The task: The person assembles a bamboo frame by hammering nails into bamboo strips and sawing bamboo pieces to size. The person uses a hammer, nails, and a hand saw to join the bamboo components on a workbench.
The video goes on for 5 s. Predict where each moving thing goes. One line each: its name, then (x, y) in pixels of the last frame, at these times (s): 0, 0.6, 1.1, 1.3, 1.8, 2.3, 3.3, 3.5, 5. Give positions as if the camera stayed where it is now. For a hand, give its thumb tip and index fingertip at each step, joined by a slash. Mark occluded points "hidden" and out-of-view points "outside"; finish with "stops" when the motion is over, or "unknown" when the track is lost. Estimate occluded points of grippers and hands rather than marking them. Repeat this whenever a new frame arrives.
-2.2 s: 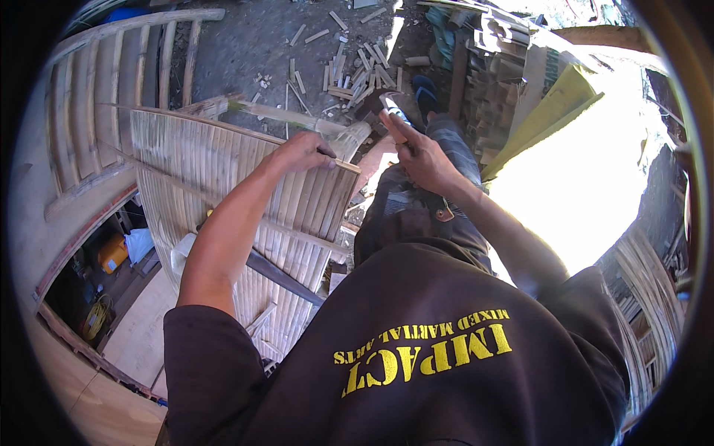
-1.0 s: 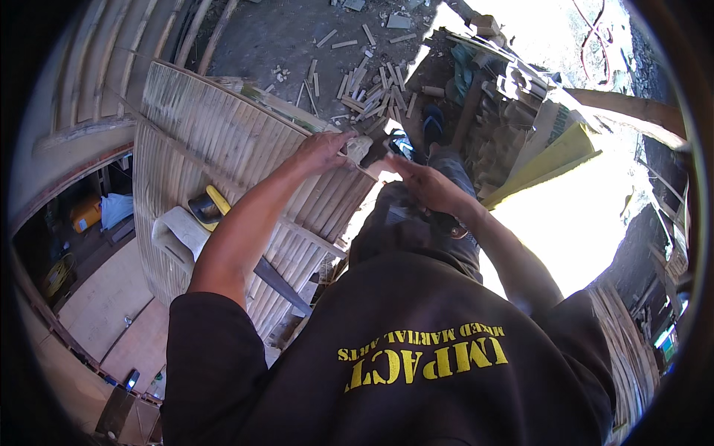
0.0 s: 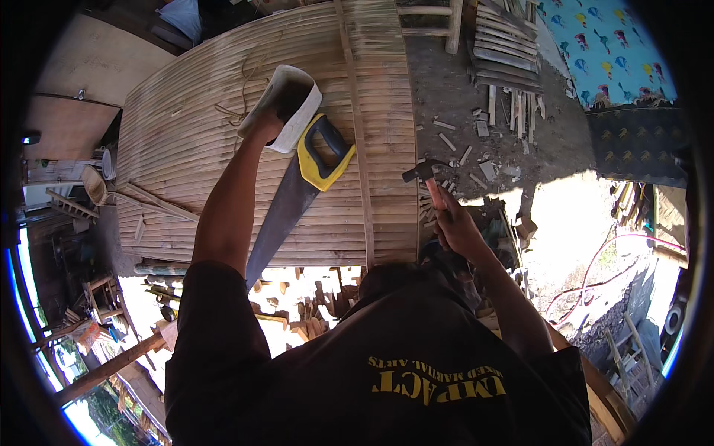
claw hammer with orange and black handle: (434, 192) (451, 210) (460, 204) (465, 221) (467, 212) (453, 213) (437, 212) (488, 214) (439, 160)
left hand: (282, 112)/(280, 112) (266, 120)/(267, 117) (368, 106)/(368, 102) (428, 166)/(432, 164) (404, 182)/(401, 177) (402, 177)/(402, 173) (391, 179)/(408, 169) (389, 178)/(412, 167) (310, 79)/(309, 75)
right hand: (439, 214)/(436, 188) (452, 222)/(453, 201) (456, 222)/(459, 206) (459, 230)/(458, 224) (459, 231)/(469, 214) (452, 232)/(458, 210) (451, 235)/(467, 219) (465, 230)/(480, 214) (440, 178)/(438, 159)

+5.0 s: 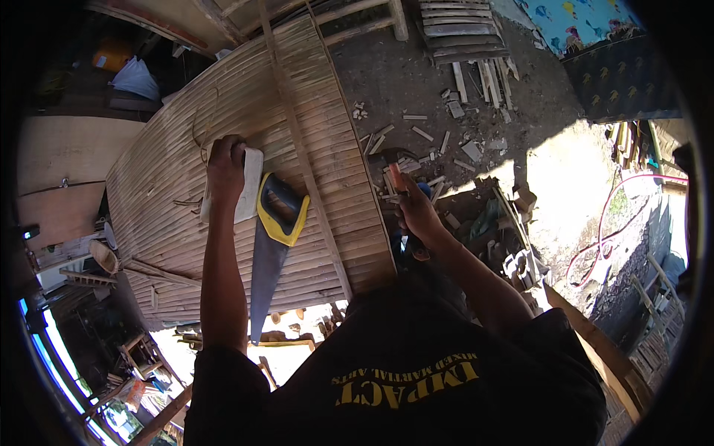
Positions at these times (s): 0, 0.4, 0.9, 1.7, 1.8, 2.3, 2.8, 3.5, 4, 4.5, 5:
claw hammer with orange and black handle: (396, 181) (416, 169) (393, 154) (418, 157) (396, 155) (434, 161) (391, 161) (341, 171) (342, 173) (382, 121) (395, 88)
left hand: (241, 145)/(239, 140) (362, 140)/(363, 135) (352, 143)/(350, 139) (337, 134)/(344, 130) (337, 133)/(344, 128) (341, 134)/(350, 130) (346, 133)/(352, 120) (249, 193)/(250, 188) (235, 197)/(234, 190) (310, 87)/(312, 84) (332, 82)/(329, 81)
right hand: (400, 200)/(397, 177) (415, 190)/(419, 171) (401, 173)/(407, 151) (412, 176)/(421, 158) (400, 176)/(407, 155) (415, 172)/(428, 159) (394, 181)/(395, 159) (356, 196)/(346, 167) (354, 198)/(348, 167) (386, 145)/(387, 122) (393, 107)/(399, 88)

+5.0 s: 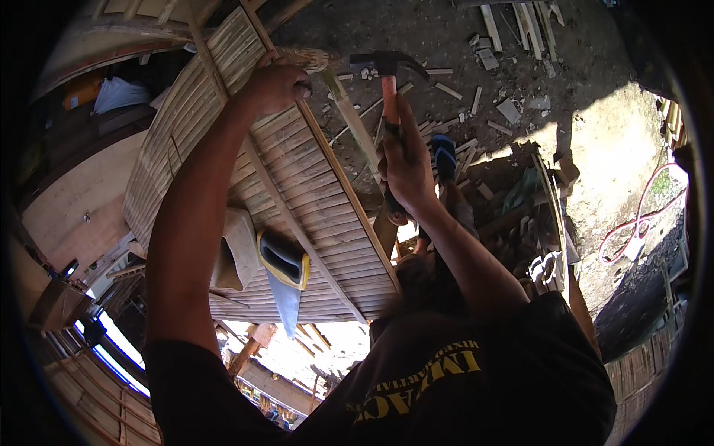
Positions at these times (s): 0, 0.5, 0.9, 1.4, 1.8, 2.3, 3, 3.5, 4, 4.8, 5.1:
claw hammer with orange and black handle: (390, 103) (362, 113) (406, 112) (381, 108) (349, 119) (352, 120) (293, 230) (291, 170) (367, 21) (338, 5) (312, 12)
left hand: (304, 92)/(301, 88) (300, 98)/(301, 88) (277, 100)/(293, 80) (281, 98)/(293, 81) (283, 94)/(299, 77) (260, 138)/(243, 118) (250, 232)/(249, 226) (210, 259)/(204, 255) (256, 3)/outside (261, 31)/(262, 23) (260, 27)/(260, 22)
right hand: (389, 139)/(398, 99) (374, 142)/(367, 103) (403, 151)/(410, 114) (376, 143)/(384, 106) (370, 139)/(371, 101) (361, 165)/(356, 124) (319, 260)/(298, 220) (309, 197)/(294, 157) (367, 41)/(363, 39) (319, 32)/(318, 33) (315, 25)/(316, 29)

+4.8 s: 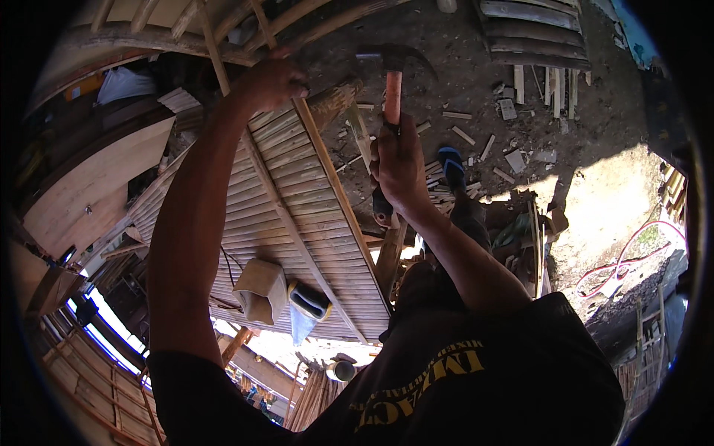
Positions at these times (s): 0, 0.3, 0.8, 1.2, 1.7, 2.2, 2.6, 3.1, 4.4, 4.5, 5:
claw hammer with orange and black handle: (393, 103) (365, 108) (373, 123) (348, 132) (418, 126) (360, 117) (390, 140) (359, 251) (376, 324) (373, 319) (381, 311)
long thin bamboo strip: (271, 190) (271, 190) (271, 190) (271, 190) (271, 190) (271, 190) (271, 190) (271, 190) (271, 190) (271, 190) (340, 224)
left hand: (300, 95)/(300, 80) (300, 91)/(299, 79) (288, 63)/(283, 73) (285, 65)/(281, 76) (277, 70)/(271, 81) (275, 70)/(270, 83) (271, 60)/(265, 58) (316, 293)/(316, 287) (298, 332)/(295, 325) (323, 331)/(322, 324) (359, 321)/(355, 319)
right hand: (371, 137)/(368, 132) (368, 130)/(367, 130) (371, 144)/(369, 143) (342, 161)/(345, 161) (366, 147)/(371, 147) (353, 148)/(355, 150) (384, 172)/(388, 172) (366, 273)/(371, 268) (374, 329)/(377, 325) (372, 325)/(375, 320) (380, 320)/(382, 316)

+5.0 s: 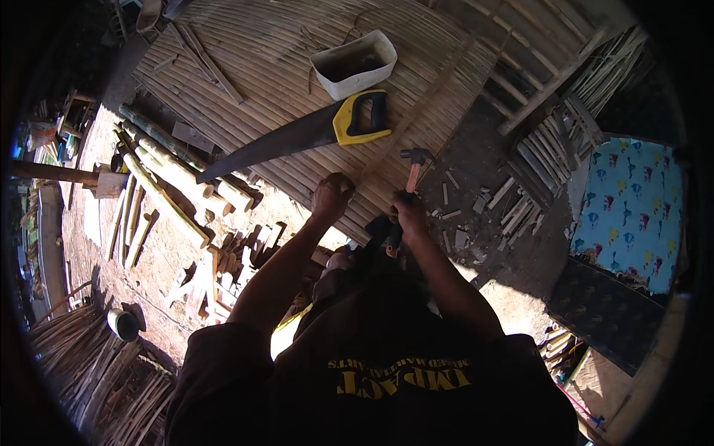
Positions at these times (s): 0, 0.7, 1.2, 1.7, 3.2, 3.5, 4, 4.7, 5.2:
claw hammer with orange and black handle: (412, 181) (457, 262) (416, 299) (422, 267) (383, 244) (406, 275) (406, 271) (413, 293) (400, 271)
long thin bamboo strip: (411, 120) (480, 161) (470, 171) (454, 169) (426, 144) (427, 144) (426, 143) (420, 139) (423, 134)
left hand: (351, 191)/(350, 185) (462, 222)/(469, 216) (414, 283)/(426, 289) (427, 233)/(435, 235) (367, 219)/(367, 218) (366, 221)/(365, 218) (362, 222)/(364, 217) (371, 207)/(370, 220) (375, 208)/(375, 219)
right hand: (393, 195)/(393, 195) (443, 259)/(434, 266) (407, 294)/(396, 296) (406, 267)/(398, 266) (370, 240)/(369, 243) (395, 280)/(407, 275) (386, 280)/(408, 274) (391, 285)/(410, 281) (383, 280)/(399, 271)

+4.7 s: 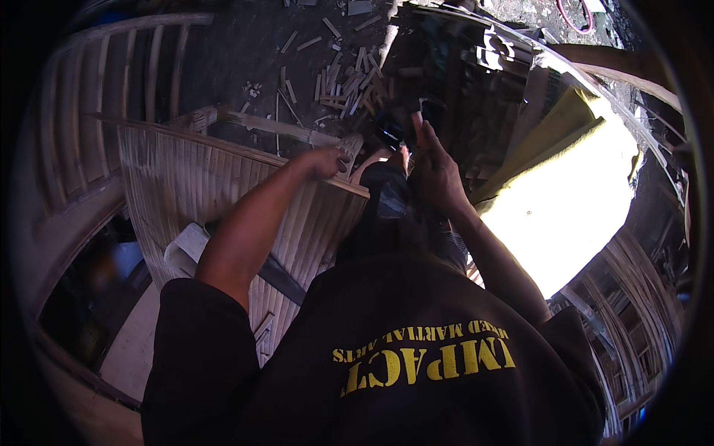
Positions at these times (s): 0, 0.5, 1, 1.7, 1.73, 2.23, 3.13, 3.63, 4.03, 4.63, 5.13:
claw hammer with orange and black handle: (419, 125) (390, 146) (289, 167) (263, 155) (265, 154) (324, 117) (335, 92) (318, 142) (308, 121) (254, 146) (227, 187)
long thin bamboo strip: (234, 148) (229, 146) (210, 143) (210, 143) (210, 143) (210, 143) (215, 141) (222, 139) (210, 141) (190, 153) (190, 153)
left hand: (329, 174)/(348, 162) (329, 168)/(346, 155) (243, 180)/(237, 169) (202, 242)/(198, 238) (199, 245)/(195, 241) (272, 141)/(274, 131) (296, 155)/(294, 152) (280, 154)/(281, 157) (273, 145)/(272, 148) (199, 213)/(190, 208) (224, 239)/(220, 233)
right hand: (409, 164)/(401, 133) (405, 171)/(391, 147) (313, 172)/(290, 154) (281, 170)/(264, 146) (282, 169)/(267, 145) (335, 139)/(331, 115) (343, 121)/(337, 93) (337, 143)/(323, 123) (324, 133)/(311, 112) (274, 158)/(257, 138) (244, 194)/(225, 179)

